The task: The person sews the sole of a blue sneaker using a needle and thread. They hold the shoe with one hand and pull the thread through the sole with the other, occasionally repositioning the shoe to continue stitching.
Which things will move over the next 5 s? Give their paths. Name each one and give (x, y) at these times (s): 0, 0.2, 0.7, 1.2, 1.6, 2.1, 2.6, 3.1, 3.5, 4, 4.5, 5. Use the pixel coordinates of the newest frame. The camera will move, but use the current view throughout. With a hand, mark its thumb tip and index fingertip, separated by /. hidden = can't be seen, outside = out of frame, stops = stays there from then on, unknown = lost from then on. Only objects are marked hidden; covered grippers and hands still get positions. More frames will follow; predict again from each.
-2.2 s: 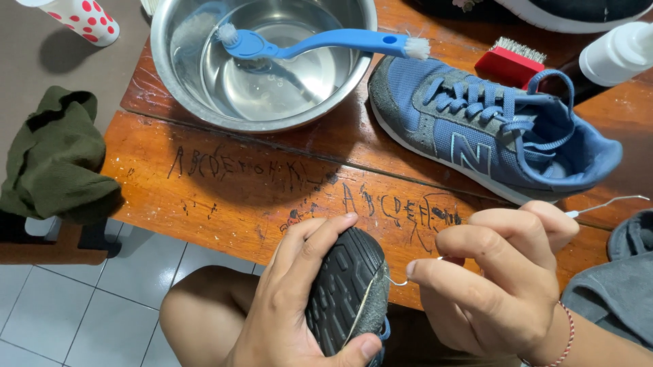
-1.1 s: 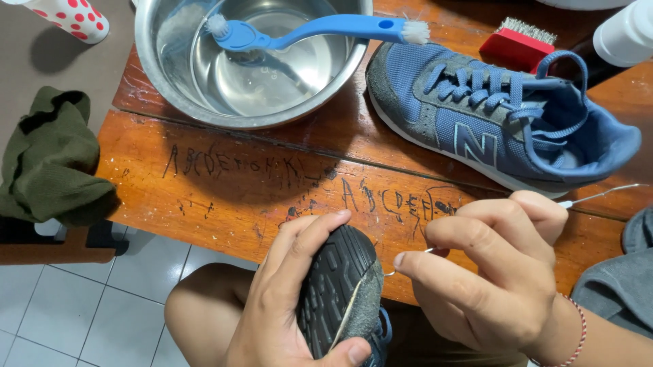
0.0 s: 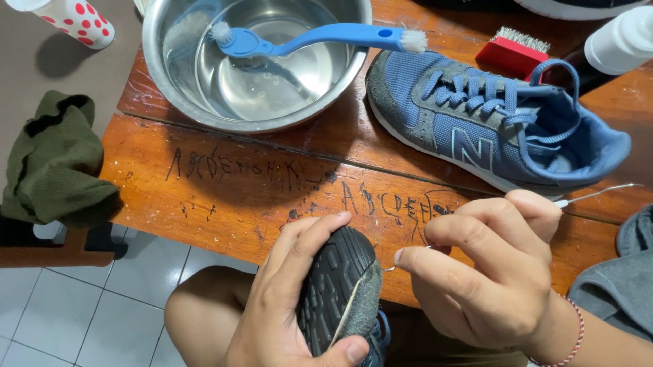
blue New Balance sneaker: (341, 298) (340, 300) (283, 316) (300, 334) outside (216, 280) (218, 231) (203, 241) (215, 228) (216, 223) (213, 220) (230, 225)
hooked metal needle tool with white handle: (559, 204) (555, 205) (547, 200) (493, 194) (440, 233) (454, 275) (415, 246) (449, 191) (519, 178) (504, 179) (536, 191) (550, 192)
left hand: (365, 343)/(349, 216) (365, 344)/(346, 216) (255, 366)/(292, 217) (270, 315)/(351, 236) (290, 364)/(392, 269) (351, 252)/(317, 232) outside (319, 261)/(276, 188) (344, 247)/(281, 185) (353, 225)/(279, 183) (354, 212)/(275, 169) (359, 212)/(286, 162)
right hand: (428, 259)/(401, 255) (424, 259)/(398, 258) (428, 256)/(416, 244) (398, 320)/(403, 282) outside/(358, 317) (388, 269)/(384, 212) (349, 233)/(366, 179) (335, 291)/(341, 185) (400, 226)/(383, 224) (397, 232)/(372, 230) (403, 244)/(381, 241) (399, 224)/(383, 217)

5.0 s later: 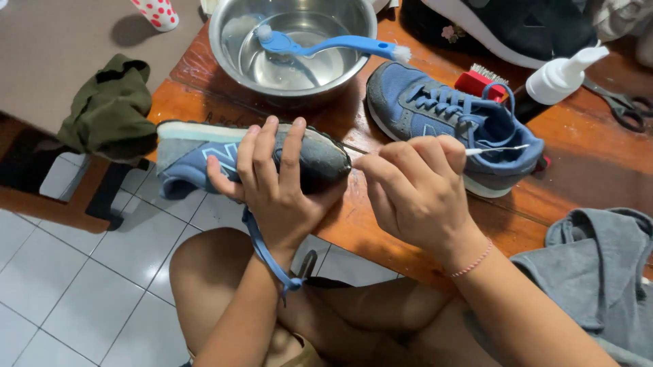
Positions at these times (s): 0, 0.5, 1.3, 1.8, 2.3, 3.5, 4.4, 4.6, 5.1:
blue New Balance sneaker: (250, 158) (252, 169) (253, 173) (242, 175) (241, 155) (240, 160) (236, 162) stops
hooked metal needle tool with white handle: (470, 152) (477, 148) (472, 143) (477, 143) (468, 116) (433, 141) (428, 144) (429, 143) (433, 143)
left hand: (346, 167)/(299, 122) (347, 170)/(299, 128) (353, 165)/(299, 127) (347, 175)/(296, 129) (340, 184)/(302, 126) (338, 211)/(310, 141) stops
right hand: (371, 168)/(361, 164) (345, 176)/(373, 169) (362, 160)/(381, 171) (341, 178)/(378, 182) (363, 153)/(352, 145) (350, 181)/(346, 186) (349, 186)/(343, 193) (351, 186)/(347, 193) (353, 193)/(342, 197)

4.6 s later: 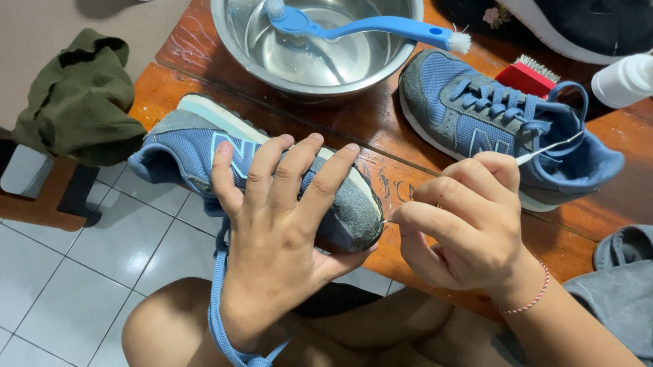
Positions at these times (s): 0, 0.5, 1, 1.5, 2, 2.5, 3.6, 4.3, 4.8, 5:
hooked metal needle tool with white handle: (522, 159) (534, 161) (530, 162) (522, 169) (521, 169) (525, 164) (533, 165) (535, 170) (541, 168) (541, 166)
left hand: (380, 229)/(352, 150) (382, 232)/(350, 151) (382, 235)/(351, 152) (382, 235)/(350, 154) (380, 232)/(351, 153) (380, 235)/(350, 155) (379, 236)/(349, 155) (378, 244)/(348, 158) stops
right hand: (408, 207)/(401, 215) (416, 219)/(396, 220) (411, 214)/(398, 221) (408, 229)/(394, 232) (413, 226)/(393, 231) (410, 215)/(394, 221) (411, 203)/(388, 198) (408, 198)/(384, 198) (413, 197)/(386, 203) (411, 207)/(390, 209)

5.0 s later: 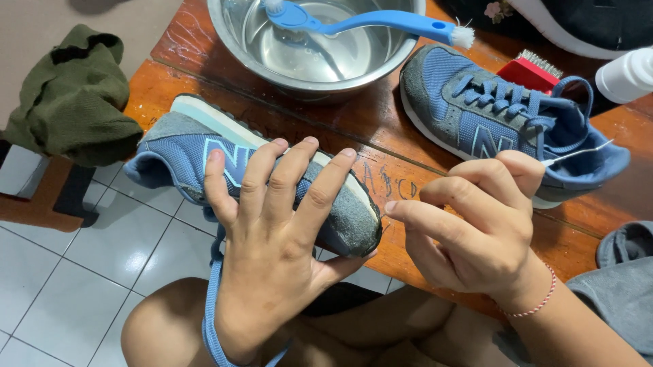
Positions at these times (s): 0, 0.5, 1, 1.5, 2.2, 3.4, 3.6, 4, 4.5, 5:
hooked metal needle tool with white handle: (547, 162) (535, 162) (522, 160) (521, 163) (531, 168) (544, 164) (554, 166) (543, 168) (558, 174) (551, 173)
left hand: (381, 241)/(348, 155) (384, 241)/(350, 155) (382, 240)/(349, 156) (380, 242)/(350, 155) (393, 247)/(349, 156) (402, 249)/(344, 150) (402, 252)/(345, 149) (399, 248)/(346, 151) (401, 253)/(344, 152) (397, 247)/(348, 154)
right hand: (413, 206)/(391, 207) (413, 215)/(404, 223) (410, 219)/(400, 229) (410, 216)/(395, 226) (416, 226)/(399, 232) (402, 224)/(409, 225) (405, 216)/(410, 219) (399, 222)/(405, 228) (418, 223)/(403, 216) (424, 227)/(395, 225)

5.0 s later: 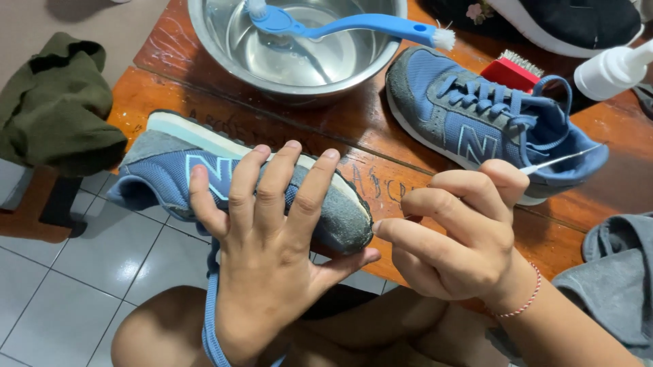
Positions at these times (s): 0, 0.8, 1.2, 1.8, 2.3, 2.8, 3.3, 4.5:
left hand: (383, 248)/(331, 157) (361, 244)/(331, 155) (366, 242)/(330, 156) (373, 238)/(330, 156) (375, 237)/(331, 155) (373, 237)/(330, 155) (368, 238)/(329, 155) (377, 238)/(330, 156)

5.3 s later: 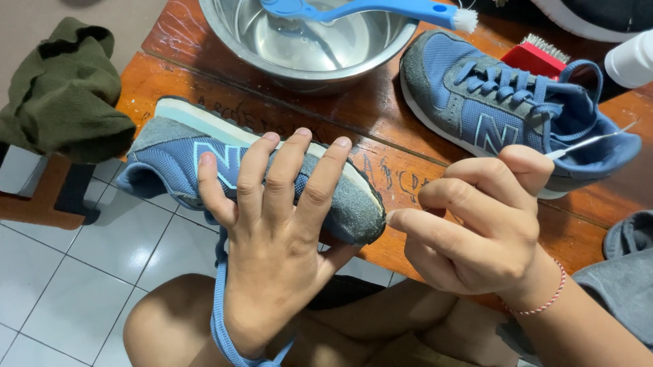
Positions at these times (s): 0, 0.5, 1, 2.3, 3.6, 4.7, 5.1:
hooked metal needle tool with white handle: (555, 155) (550, 154) (545, 152) (552, 158) (562, 155) (536, 154) (539, 154)
left hand: (385, 232)/(340, 145) (388, 234)/(342, 145) (382, 232)/(341, 145) (371, 237)/(341, 145) (367, 246)/(345, 148) (374, 235)/(343, 148) (371, 294)/(337, 169)
right hand: (421, 213)/(395, 215) (423, 211)/(396, 216) (426, 205)/(394, 212) (419, 220)/(396, 223) (417, 197)/(403, 190) (427, 194)/(388, 196) (424, 199)/(395, 200)

